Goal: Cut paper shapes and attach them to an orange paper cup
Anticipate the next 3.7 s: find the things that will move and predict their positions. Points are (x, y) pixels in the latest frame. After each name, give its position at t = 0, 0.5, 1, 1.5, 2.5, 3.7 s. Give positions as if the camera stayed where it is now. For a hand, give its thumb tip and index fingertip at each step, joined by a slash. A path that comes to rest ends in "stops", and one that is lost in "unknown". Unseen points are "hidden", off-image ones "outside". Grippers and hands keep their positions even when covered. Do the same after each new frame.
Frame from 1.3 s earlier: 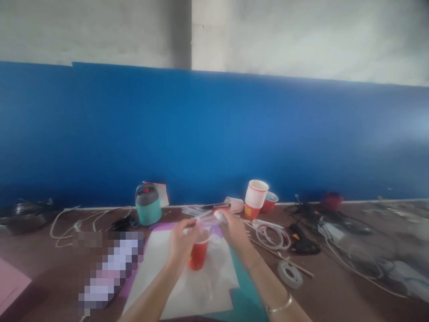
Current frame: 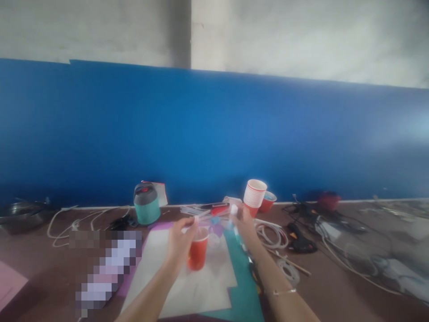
small blue and white glue bottle: (232, 216) (226, 219) (215, 220) hidden hidden hidden
white paper bunny cutout with pink ears: (214, 239) (214, 239) (213, 236) (204, 218) (200, 215) (199, 217)
right hand: (233, 214)/(234, 207) (228, 218)/(232, 208) (220, 240)/(215, 235) (203, 218)/(205, 220) (202, 219)/(201, 212) (204, 222)/(199, 216)

